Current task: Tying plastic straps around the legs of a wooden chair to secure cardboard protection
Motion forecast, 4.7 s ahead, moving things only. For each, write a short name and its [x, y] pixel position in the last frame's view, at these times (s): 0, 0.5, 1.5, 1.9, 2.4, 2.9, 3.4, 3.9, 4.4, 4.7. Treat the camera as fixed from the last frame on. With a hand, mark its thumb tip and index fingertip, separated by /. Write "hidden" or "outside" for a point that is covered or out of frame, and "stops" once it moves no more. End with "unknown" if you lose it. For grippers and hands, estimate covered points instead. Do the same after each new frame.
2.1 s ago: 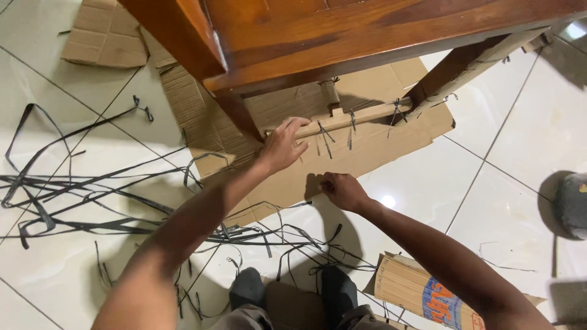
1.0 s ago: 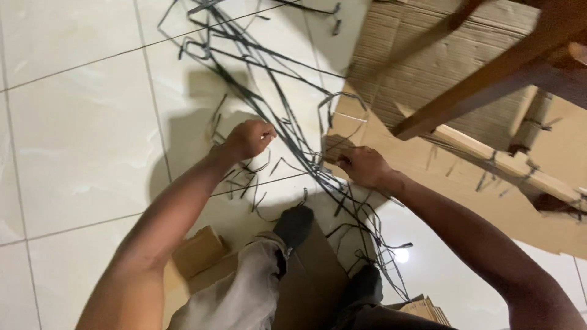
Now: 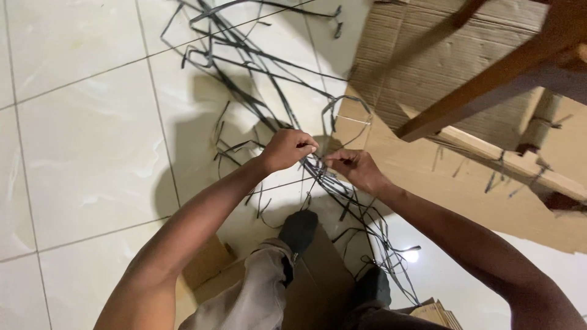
short black plastic strap: [320, 159] [344, 146] [422, 146] [462, 154] [475, 139] [450, 137] [468, 133] [458, 146] [528, 109] [518, 103]
left hand: [313, 148]/[317, 147] [344, 134]/[346, 131] [412, 141]/[406, 140] [462, 134]/[482, 128] [467, 130]/[472, 102] [477, 108]/[467, 109] [537, 98]/[518, 104] [538, 98]/[520, 110] [548, 100]/[532, 112] [532, 99]/[524, 109]
right hand: [331, 164]/[327, 161] [337, 161]/[330, 152] [423, 147]/[419, 143] [464, 164]/[461, 172] [474, 133]/[467, 135] [464, 128]/[461, 128] [459, 131]/[448, 143] [424, 166]/[413, 183] [408, 186]/[403, 187] [467, 150]/[469, 147]

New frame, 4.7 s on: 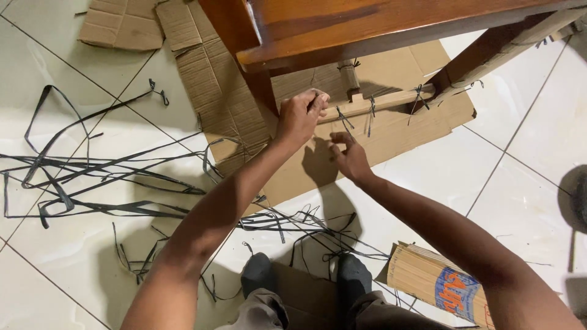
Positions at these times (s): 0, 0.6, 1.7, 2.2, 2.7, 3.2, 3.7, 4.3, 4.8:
short black plastic strap: [319, 103] [312, 113] [310, 112] [306, 103] [310, 130] [311, 124] [318, 119] [314, 116] [315, 114]
left hand: [324, 96]/[327, 104] [317, 114]/[321, 106] [313, 111]/[314, 110] [308, 100]/[309, 102] [311, 114]/[313, 113] [307, 137]/[308, 137] [315, 122]/[315, 123] [314, 108]/[318, 107] [314, 107]/[317, 110]
right hand: [329, 145]/[331, 140] [312, 132]/[310, 127] [307, 128]/[306, 118] [305, 142]/[310, 151] [308, 164]/[313, 168] [313, 100]/[311, 117] [324, 101]/[321, 102] [309, 128]/[307, 133] [314, 138]/[312, 141]

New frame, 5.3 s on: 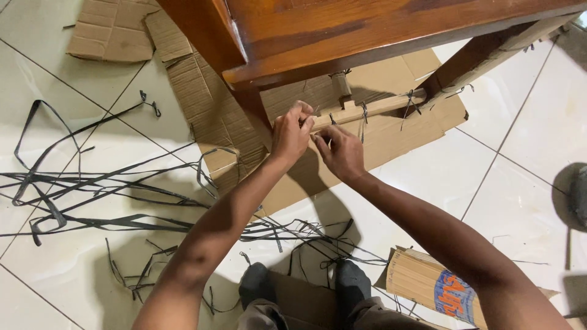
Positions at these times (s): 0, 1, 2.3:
right hand: [318, 139]/[320, 139] [324, 131]/[326, 133] [313, 131]/[312, 129]

